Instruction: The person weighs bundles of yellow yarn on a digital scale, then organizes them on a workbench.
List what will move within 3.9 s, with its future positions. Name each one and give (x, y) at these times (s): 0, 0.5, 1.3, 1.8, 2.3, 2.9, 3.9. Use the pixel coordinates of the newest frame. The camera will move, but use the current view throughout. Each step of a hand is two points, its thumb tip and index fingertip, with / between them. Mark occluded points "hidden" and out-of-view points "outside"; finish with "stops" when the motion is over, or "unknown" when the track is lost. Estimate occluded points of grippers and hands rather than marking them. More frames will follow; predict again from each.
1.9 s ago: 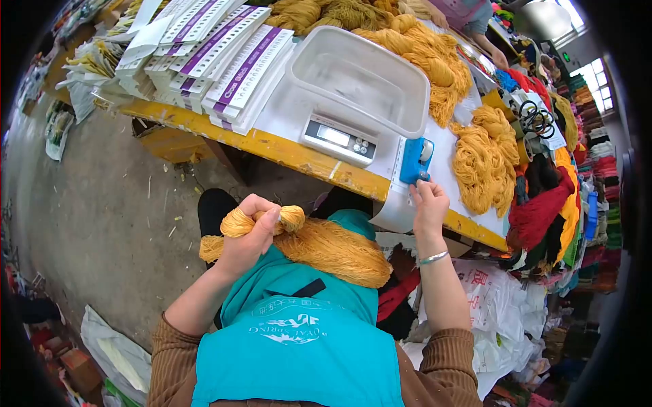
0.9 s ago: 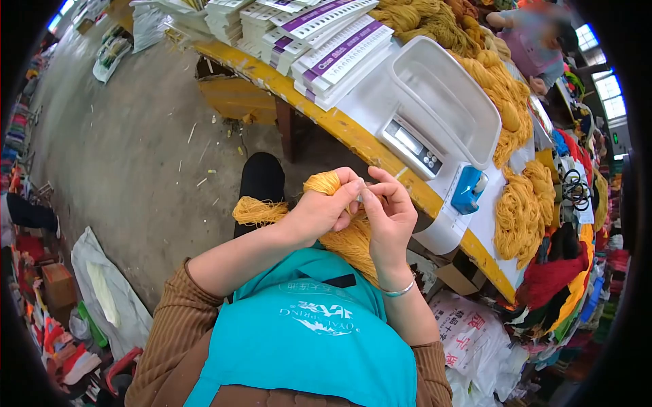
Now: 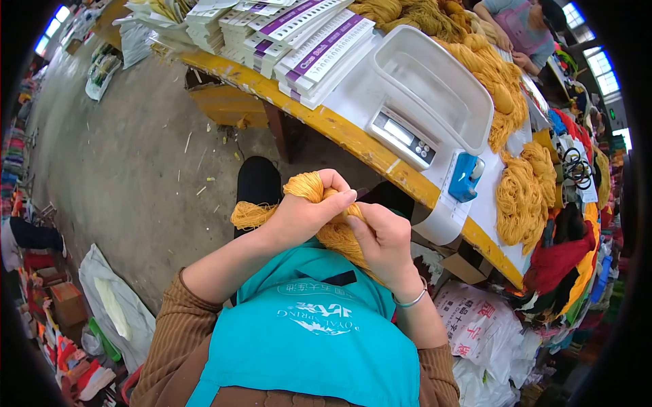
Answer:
small yellow yarn bundle with white label: (354, 212) (381, 231) (432, 301) hidden hidden hidden hidden
thin yellow yarn skein: (305, 186) (333, 190) (280, 172) (290, 152) (464, 15) (508, 39) (444, 106)
left hand: (351, 196)/(347, 200) (371, 213)/(369, 225) (322, 197)/(346, 172) (301, 197)/(325, 130) (309, 182)/(323, 148) (310, 184)/(318, 177) (317, 181)/(322, 183)
right hand: (350, 220)/(352, 211) (410, 237)/(406, 228) (476, 325)/(491, 309) (304, 171)/(296, 175) unknown

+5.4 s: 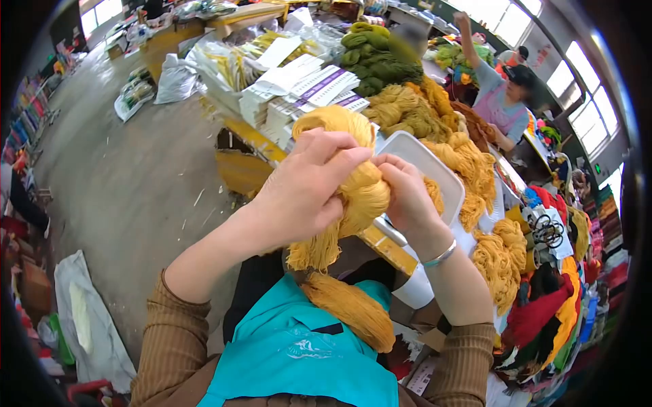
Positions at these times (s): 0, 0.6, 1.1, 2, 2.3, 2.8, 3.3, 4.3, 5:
thick yellow yarn hank: (341, 173) (322, 221) (323, 215) (327, 190) (314, 178) (332, 222) (352, 202) (298, 160) (314, 156)
left hand: (331, 187)/(364, 155) (307, 199)/(319, 186) (286, 194)/(320, 171) (328, 174)/(354, 193) (291, 167)/(333, 176) (324, 221)/(348, 230) (375, 218)/(392, 190) (327, 117)/(363, 139) (314, 34)/(349, 47)
right hand: (375, 164)/(367, 163) (342, 219)/(340, 200) (374, 183)/(365, 170) (355, 217)/(340, 181) (350, 201)/(348, 185) (345, 211)/(334, 197) (404, 194)/(400, 172) (303, 234)/(301, 226) (324, 215)/(333, 189)

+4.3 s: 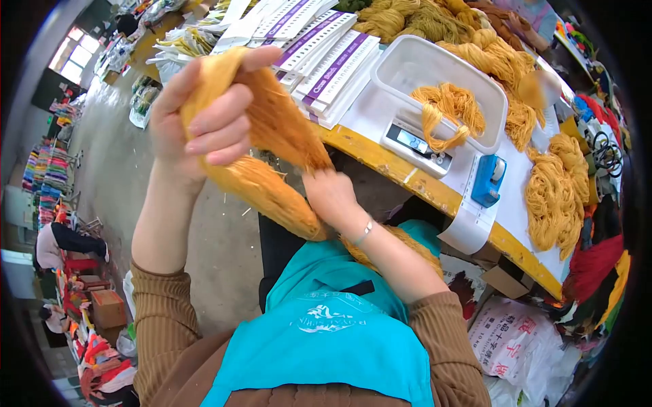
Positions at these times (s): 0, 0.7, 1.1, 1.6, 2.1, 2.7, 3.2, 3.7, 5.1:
thick yellow yarn hank: (239, 112) (216, 108) (218, 109) (284, 165) (299, 173) (307, 182) (304, 183) (297, 188) hidden
left hand: (198, 56)/(283, 54) outside (122, 45)/(146, 17) (267, 137)/(302, 131) (315, 189)/(318, 165) (312, 185)/(321, 169) (315, 189)/(321, 174) (297, 185)/(306, 192) unknown
right hand: (313, 186)/(309, 177) (310, 164)/(310, 128) (364, 197)/(360, 189) (341, 164)/(339, 153) (329, 184)/(325, 179) (336, 181)/(330, 164) (329, 186)/(327, 170) (334, 182)/(326, 177) unknown

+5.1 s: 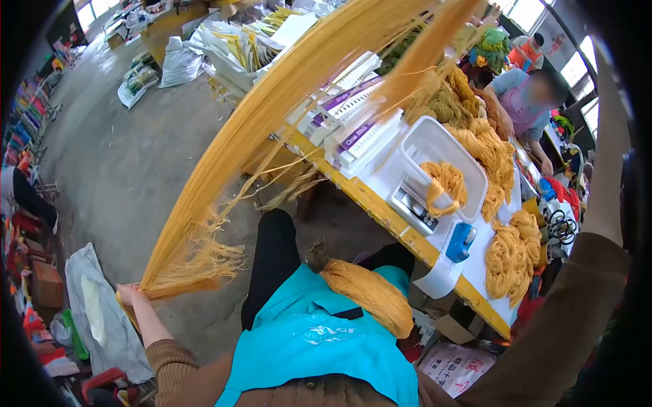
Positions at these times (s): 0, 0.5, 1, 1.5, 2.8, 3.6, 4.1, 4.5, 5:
thick yellow yarn hank: hidden (155, 293) (164, 274) (186, 271) (218, 250) (299, 228) (315, 230) stops

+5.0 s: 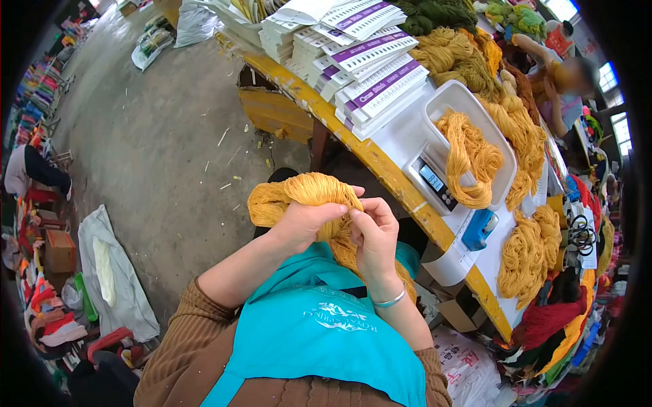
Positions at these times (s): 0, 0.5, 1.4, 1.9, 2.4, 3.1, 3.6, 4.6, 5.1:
thin yellow yarn skein: (469, 156) (469, 156) (469, 156) (469, 156) (469, 156) (476, 151) (476, 151) stops
thick yellow yarn hank: (308, 198) (303, 193) (202, 194) (178, 234) (161, 245) (216, 219) (210, 220) (331, 177) (412, 157)
left hand: (343, 209)/(355, 190) (331, 207)/(331, 202) (123, 205)/(126, 208) (125, 216)/(128, 218) (118, 232)/(121, 235) (167, 192)/(171, 199) (167, 190)/(171, 199) (378, 165)/(402, 164) (463, 171)/(465, 169)
right hand: (356, 209)/(359, 210) (348, 207)/(346, 209) unknown

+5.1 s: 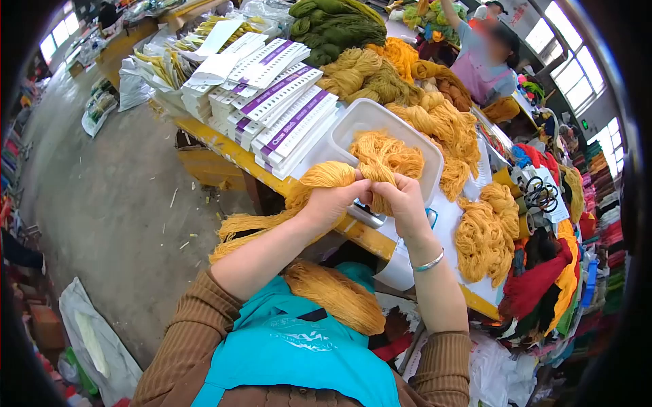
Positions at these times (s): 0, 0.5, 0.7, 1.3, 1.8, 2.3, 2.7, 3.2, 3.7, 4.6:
thin yellow yarn skein: (385, 163) (386, 163) (387, 164) (437, 131) (487, 92) (466, 70) (412, 111) (381, 154) (382, 160) (388, 153)
thick yellow yarn hank: (316, 185) (317, 186) (313, 193) (229, 215) (153, 261) (126, 304) (151, 293) (173, 270) stops
left hand: (368, 183)/(371, 180) (361, 182)/(366, 179) (355, 177)/(364, 176) (197, 149)/(204, 155) (87, 251)/(89, 251) (90, 283)/(93, 281) (103, 282)/(105, 281) (123, 254)/(128, 259) (123, 253)/(128, 255) (126, 251)/(131, 253)
right hand: (376, 184)/(365, 179) (375, 184)/(366, 179) (387, 178)/(378, 170) (498, 53)/(499, 58) unknown

